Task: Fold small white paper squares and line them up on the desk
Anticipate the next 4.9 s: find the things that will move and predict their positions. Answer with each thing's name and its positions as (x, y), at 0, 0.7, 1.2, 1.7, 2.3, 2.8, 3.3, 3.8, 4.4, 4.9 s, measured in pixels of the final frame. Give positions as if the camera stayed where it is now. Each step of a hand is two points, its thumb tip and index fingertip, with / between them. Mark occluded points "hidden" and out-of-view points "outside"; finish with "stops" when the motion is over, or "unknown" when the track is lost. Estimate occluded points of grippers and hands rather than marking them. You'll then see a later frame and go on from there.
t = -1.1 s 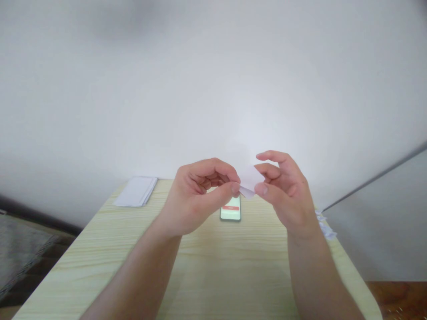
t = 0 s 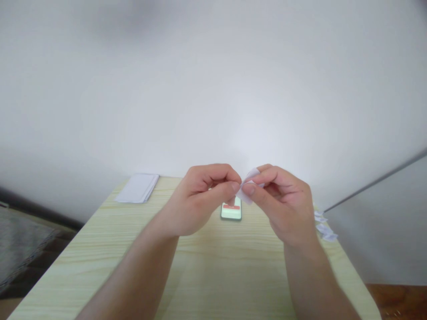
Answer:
small folded white paper: (250, 183) (252, 184) (251, 183) (252, 181) (254, 182) (246, 182) (250, 183) (248, 194) (246, 196) (247, 186)
left hand: (239, 184)/(241, 198) (244, 186)/(244, 194) (242, 182)/(242, 190) (240, 180)/(240, 187) (242, 180)/(239, 192) (235, 175)/(231, 190) (243, 180)/(243, 173) (235, 185)/(238, 184) (232, 185)/(239, 187) (237, 184)/(242, 181)
right hand: (247, 188)/(252, 188) (252, 181)/(258, 182) (254, 181)/(262, 181) (252, 182)/(262, 158) (252, 185)/(261, 163) (251, 192)/(245, 181) (250, 185)/(253, 184) (252, 187)/(251, 186) (252, 195)/(249, 192) (252, 187)/(255, 182)

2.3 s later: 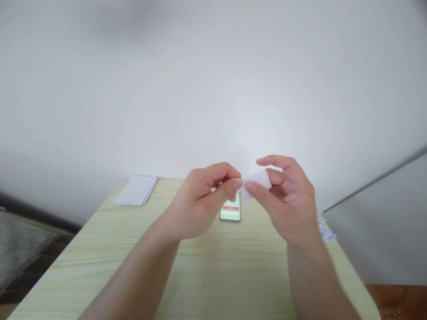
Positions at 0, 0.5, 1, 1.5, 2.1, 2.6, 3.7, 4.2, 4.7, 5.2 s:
small folded white paper: (254, 182) (246, 183) (250, 183) (248, 194) (246, 197) (247, 187) (246, 189) (247, 189) (249, 185) (246, 173)
left hand: (242, 181)/(239, 193) (235, 175)/(231, 190) (243, 181)/(243, 173) (235, 186)/(238, 184) (232, 186)/(239, 188) (237, 185)/(242, 182) (241, 185)/(238, 189) (242, 184)/(241, 190) (242, 184)/(244, 191) (236, 177)/(236, 180)
right hand: (252, 185)/(260, 163) (251, 193)/(245, 181) (250, 186)/(253, 184) (252, 188)/(251, 187) (252, 196)/(249, 192) (252, 188)/(255, 182) (251, 189)/(252, 182) (251, 188)/(251, 186) (251, 183)/(254, 184) (254, 176)/(251, 170)

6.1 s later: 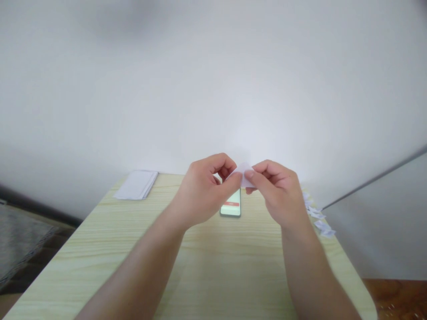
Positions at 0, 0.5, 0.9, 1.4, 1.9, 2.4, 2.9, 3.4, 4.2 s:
small folded white paper: (244, 175) (245, 185) (231, 281) (227, 288) (224, 289) (224, 288) (228, 288) (230, 291) (229, 311)
left hand: (241, 175)/(236, 180) (243, 185)/(244, 175) (226, 284)/(227, 274) (224, 290)/(223, 289) (223, 291)/(222, 287) (223, 291)/(222, 288) (224, 298)/(228, 292) (225, 301)/(232, 288) outside/(231, 318)
right hand: (248, 173)/(246, 178) (249, 185)/(250, 184) (242, 285)/(237, 279) (238, 291)/(233, 287) (236, 291)/(231, 290) (236, 290)/(230, 292) (237, 308)/(228, 295) (237, 315)/(230, 291) outside/(230, 315)

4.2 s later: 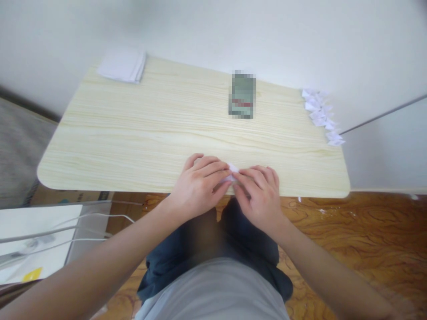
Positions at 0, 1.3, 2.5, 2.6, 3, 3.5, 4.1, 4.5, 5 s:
small folded white paper: (232, 173) (225, 182) (225, 183) (225, 183) (225, 182) (225, 181) (224, 178) (225, 179) (225, 187)
left hand: (228, 182)/(233, 176) (217, 190)/(222, 189) (220, 183)/(219, 182) (220, 182)/(218, 182) (218, 182)/(216, 182) (218, 181)/(217, 181) (214, 177)/(222, 176) (212, 180)/(224, 182) (214, 199)/(223, 194)
right hand: (238, 187)/(233, 175) (233, 191)/(230, 188) (233, 185)/(236, 187) (233, 184)/(237, 187) (232, 179)/(237, 183) (233, 181)/(238, 184) (236, 176)/(238, 179) (240, 181)/(233, 177) (237, 200)/(227, 191)

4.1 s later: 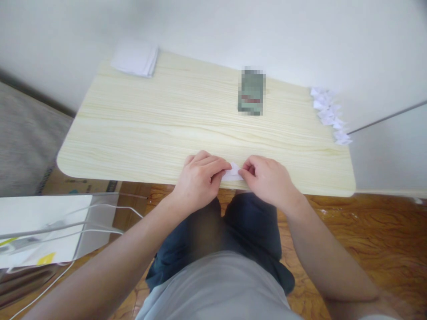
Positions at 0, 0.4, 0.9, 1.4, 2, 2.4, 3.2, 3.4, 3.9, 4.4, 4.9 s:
small folded white paper: (233, 172) (234, 173) (234, 181) (236, 179) (247, 102) (247, 103) (247, 104) (246, 105) (251, 102) (249, 106) (251, 107)
left hand: (224, 171)/(231, 170) (222, 174)/(233, 176) (223, 192)/(232, 188) (228, 180)/(232, 178) (244, 96)/(242, 95) (240, 96)/(240, 98) (239, 100)/(240, 100) (241, 103)/(239, 101) (246, 101)/(241, 108) (248, 102)/(245, 109) (250, 102)/(248, 111)
right hand: (244, 171)/(246, 174) (249, 176)/(241, 172) (245, 194)/(235, 184) (247, 180)/(243, 180) (255, 97)/(253, 98) (258, 101)/(256, 102) (258, 110)/(254, 107) (258, 110)/(253, 107) (257, 106)/(258, 96) (255, 102)/(253, 104) (254, 104)/(252, 106)

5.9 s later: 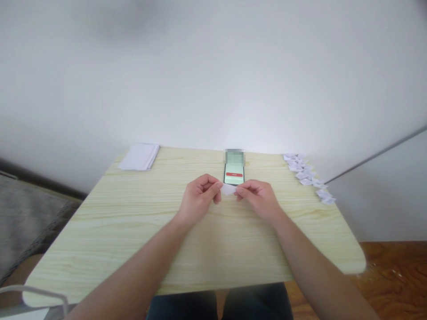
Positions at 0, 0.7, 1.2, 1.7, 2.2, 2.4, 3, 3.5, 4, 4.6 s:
left hand: (222, 183)/(219, 189) (227, 189)/(225, 195) (228, 190)/(228, 191) (227, 189)/(226, 190) (228, 190)/(229, 189) (226, 188)/(227, 186) (224, 184)/(224, 180) (230, 192)/(231, 184) (234, 199)/(236, 188) (229, 195)/(232, 189)
right hand: (238, 190)/(236, 193) (236, 192)/(232, 185) (236, 192)/(235, 189) (237, 192)/(234, 189) (235, 194)/(234, 191) (233, 196)/(231, 194) (228, 204)/(224, 188) (233, 192)/(230, 190) (236, 194)/(230, 192) (235, 198)/(228, 191)

